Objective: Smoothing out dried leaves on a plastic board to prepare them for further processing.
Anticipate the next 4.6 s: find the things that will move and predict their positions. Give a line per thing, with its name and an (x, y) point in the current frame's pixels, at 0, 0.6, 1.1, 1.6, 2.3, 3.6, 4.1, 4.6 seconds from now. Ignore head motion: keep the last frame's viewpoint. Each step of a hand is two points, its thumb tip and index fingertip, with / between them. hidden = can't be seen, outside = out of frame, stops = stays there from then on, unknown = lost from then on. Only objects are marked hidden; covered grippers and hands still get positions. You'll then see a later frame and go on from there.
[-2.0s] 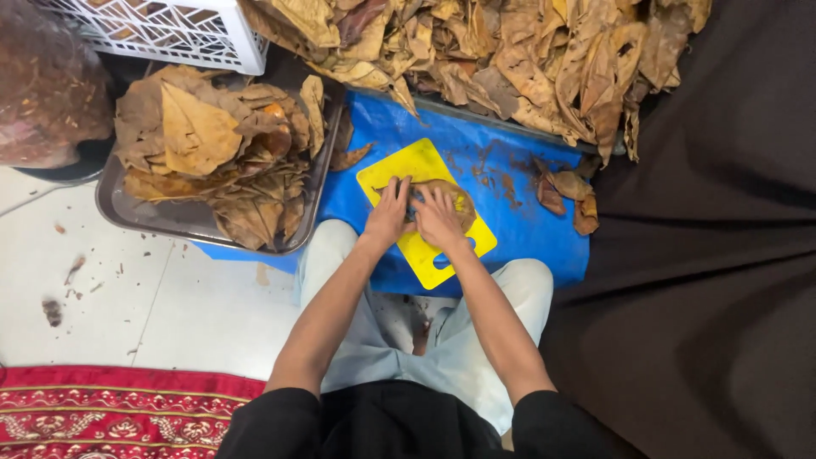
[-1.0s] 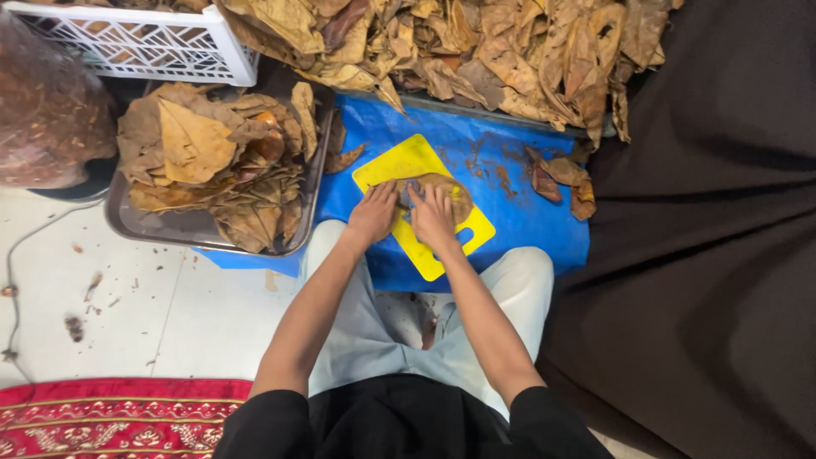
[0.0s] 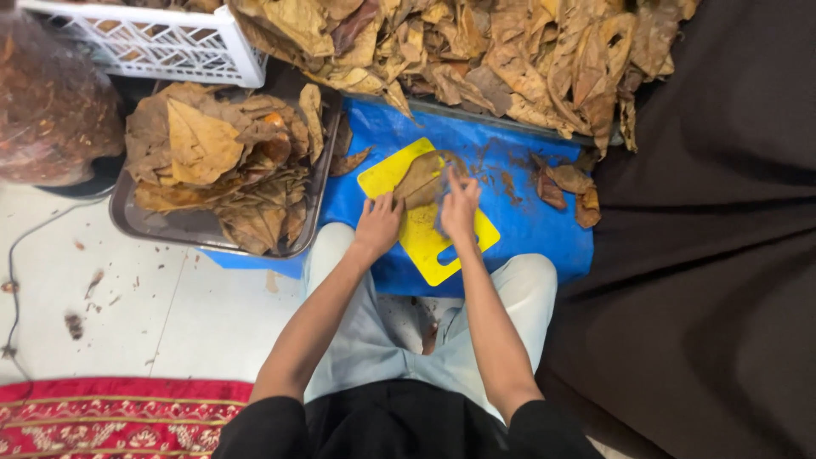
long dried leaf with holes: (427, 179) (430, 177) (430, 184) (432, 182) (429, 191) (443, 198) (432, 197) (440, 196)
grey-blue wiping cloth: (445, 201) (440, 205) (460, 221) (424, 192) (455, 204) (423, 189) (446, 192) (434, 212)
left hand: (395, 216)/(402, 199) (394, 217)/(401, 201) (400, 218)/(399, 210) (404, 230)/(413, 206) (405, 232)/(410, 209) (404, 225)/(410, 206) (409, 228)/(412, 209) (410, 221)/(424, 201)
right hand: (448, 195)/(444, 168) (437, 214)/(432, 188) (458, 206)/(455, 182) (420, 197)/(428, 170) (454, 203)/(461, 176) (427, 213)/(414, 189) (447, 194)/(449, 176) (436, 230)/(426, 207)

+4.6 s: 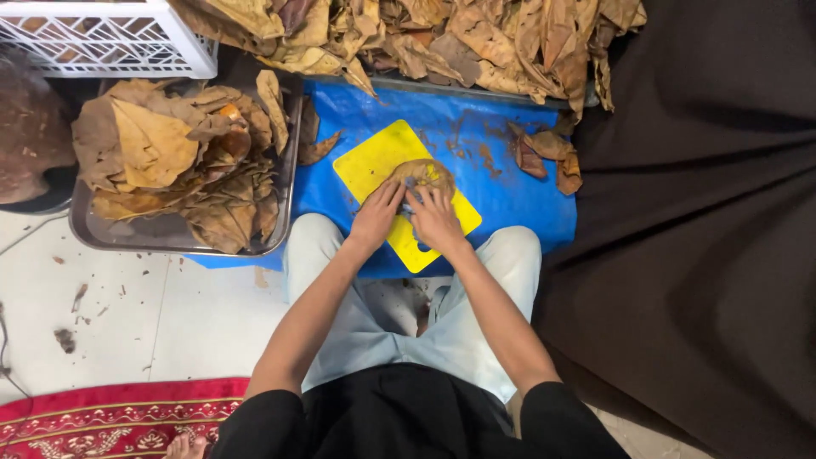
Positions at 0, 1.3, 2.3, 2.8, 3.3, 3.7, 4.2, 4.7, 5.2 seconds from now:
long dried leaf with holes: (418, 181) (389, 178) (399, 186) (403, 194) (404, 192) (408, 216) stops
grey-blue wiping cloth: (413, 198) (436, 204) (452, 198) (402, 183) (421, 164) (423, 192) (405, 183) (398, 162) (446, 194)
left hand: (389, 209)/(402, 187) (413, 197)/(416, 175) (409, 210)/(414, 180) (399, 207)/(398, 187) (396, 209)/(402, 182) (400, 229)/(407, 209) (401, 235)/(406, 214) (395, 229)/(408, 207) (388, 236)/(409, 210)
right hand: (416, 216)/(404, 194) (442, 223)/(431, 197) (453, 191)/(457, 164) (408, 185)/(393, 163) (422, 172)/(410, 149) (424, 197)/(414, 175) (407, 192)/(390, 175) (397, 169)/(382, 147) (434, 204)/(440, 183)

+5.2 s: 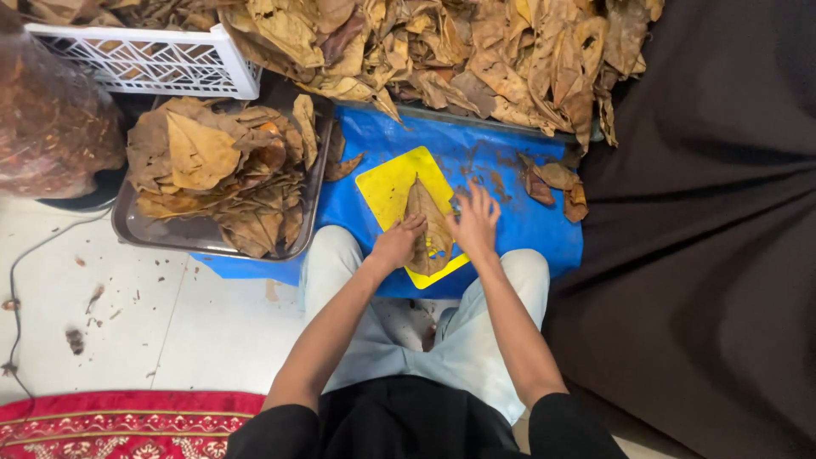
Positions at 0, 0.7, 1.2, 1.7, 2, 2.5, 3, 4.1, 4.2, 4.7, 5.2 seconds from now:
long dried leaf with holes: (428, 229) (425, 218) (316, 102) (199, 161) (221, 149) (196, 139) stops
grey-blue wiping cloth: (459, 210) (476, 212) stops
teardrop-shaped brown dried leaf: hidden hidden hidden hidden hidden hidden outside outside outside (436, 196) (423, 210)
left hand: (406, 243)/(426, 220) (414, 191)/(424, 177) (279, 108)/(283, 118) (210, 181)/(206, 168) (226, 169)/(220, 177) (392, 82)/(389, 73) (463, 25)/(460, 14) (478, 21)/(496, 3) (483, 25)/(502, 31) (416, 169)/(430, 183) (425, 199)/(415, 197)
right hand: (451, 215)/(457, 196) (429, 202)/(427, 191) (359, 125)/(336, 93) (216, 200)/(218, 170) (251, 206)/(240, 185) (451, 115)/(445, 103) (487, 4)/outside outside outside (455, 214)/(444, 215) (426, 200)/(432, 199)

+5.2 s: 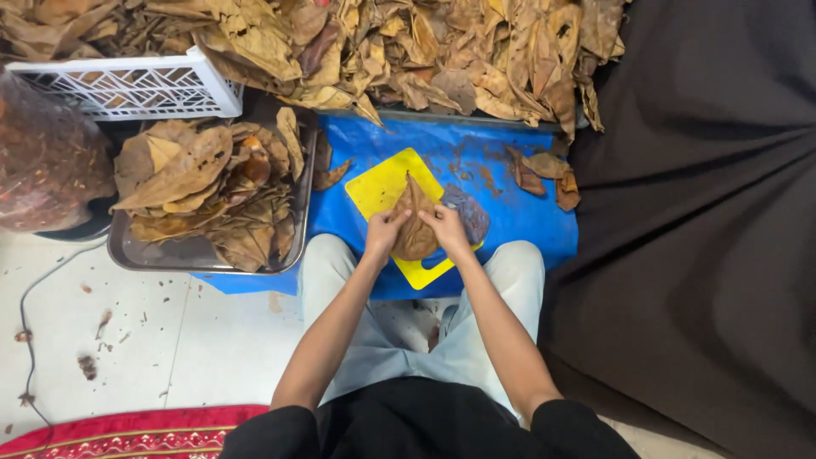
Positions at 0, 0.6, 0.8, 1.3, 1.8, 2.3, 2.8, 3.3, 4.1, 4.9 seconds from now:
grey-blue wiping cloth: (467, 214) (467, 214) (467, 214) (467, 214) (467, 214) (467, 214) (467, 214) (458, 210) (425, 214) (406, 212)
left hand: (414, 211)/(405, 209) (394, 212)/(391, 205) (395, 210)/(392, 200) (407, 219)/(414, 205) (412, 215)/(410, 191) (420, 226)/(415, 196) (401, 228)/(404, 195) (421, 231)/(411, 199) (424, 235)/(409, 199) (411, 246)/(417, 230)
right hand: (415, 211)/(422, 210) (418, 206)/(427, 210) (420, 204)/(430, 208) (427, 215)/(431, 213) (430, 215)/(435, 206) (425, 225)/(427, 203) (399, 256)/(407, 225) (454, 213)/(463, 191) (428, 221)/(420, 204) (411, 217)/(396, 207)

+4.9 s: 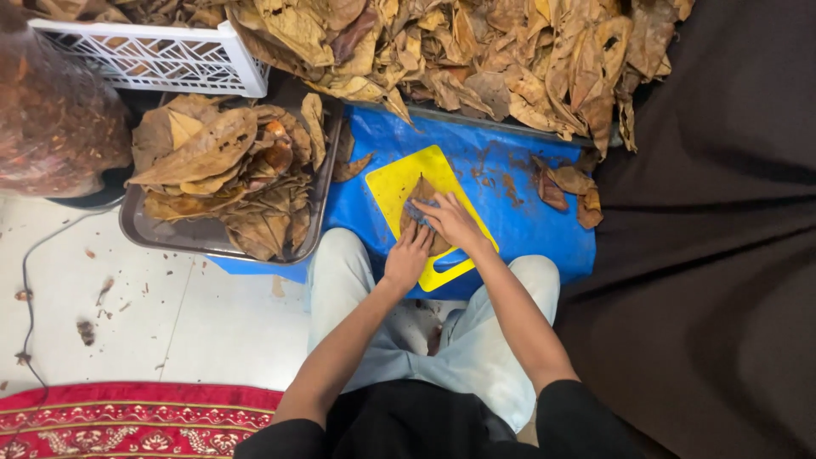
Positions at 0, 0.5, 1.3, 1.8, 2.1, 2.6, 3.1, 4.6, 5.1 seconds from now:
grey-blue wiping cloth: (421, 210) (415, 181) (424, 204) (434, 195) (446, 188) (437, 209) (465, 246) (436, 215) (430, 215)
left hand: (424, 246)/(433, 230) (425, 247)/(434, 227) (425, 238)/(420, 218) (428, 233)/(421, 206) (428, 234)/(423, 204) (429, 231)/(423, 199) (429, 231)/(422, 198) (428, 235)/(420, 196) (423, 229)/(419, 189)
right hand: (428, 217)/(414, 205) (420, 185)/(407, 174) (427, 210)/(419, 195) (434, 200)/(432, 186) (441, 194)/(440, 174) (437, 221)/(429, 204) (465, 243)/(457, 229) (438, 219)/(430, 198) (431, 230)/(423, 217)

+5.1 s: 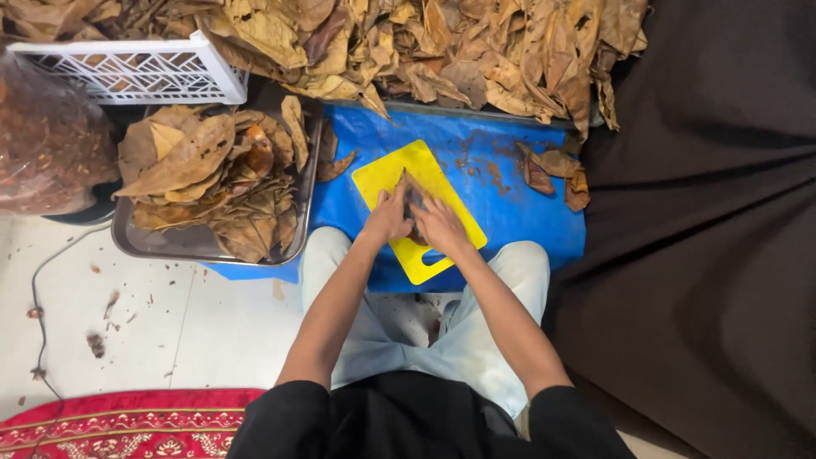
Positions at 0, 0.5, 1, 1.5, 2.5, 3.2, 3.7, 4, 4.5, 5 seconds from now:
grey-blue wiping cloth: (416, 204) (440, 241) (427, 192) (433, 250) (413, 198) (487, 186) (418, 209) (421, 201) (464, 190) (443, 246)
left hand: (412, 219)/(405, 180) (421, 222)/(415, 191) (421, 228)/(414, 200) (420, 228)/(418, 199) (431, 253)/(419, 225) (415, 238)/(425, 230) (431, 246)/(422, 225) (429, 248)/(422, 224) (426, 245)/(427, 227) (424, 238)/(420, 224)
right hand: (419, 219)/(410, 207) (447, 242)/(437, 234) (422, 205)/(423, 188) (438, 253)/(430, 237) (420, 202)/(409, 190) (489, 186)/(487, 166) (419, 215)/(411, 203) (422, 205)/(414, 191) (469, 187)/(469, 170) (448, 239)/(448, 231)

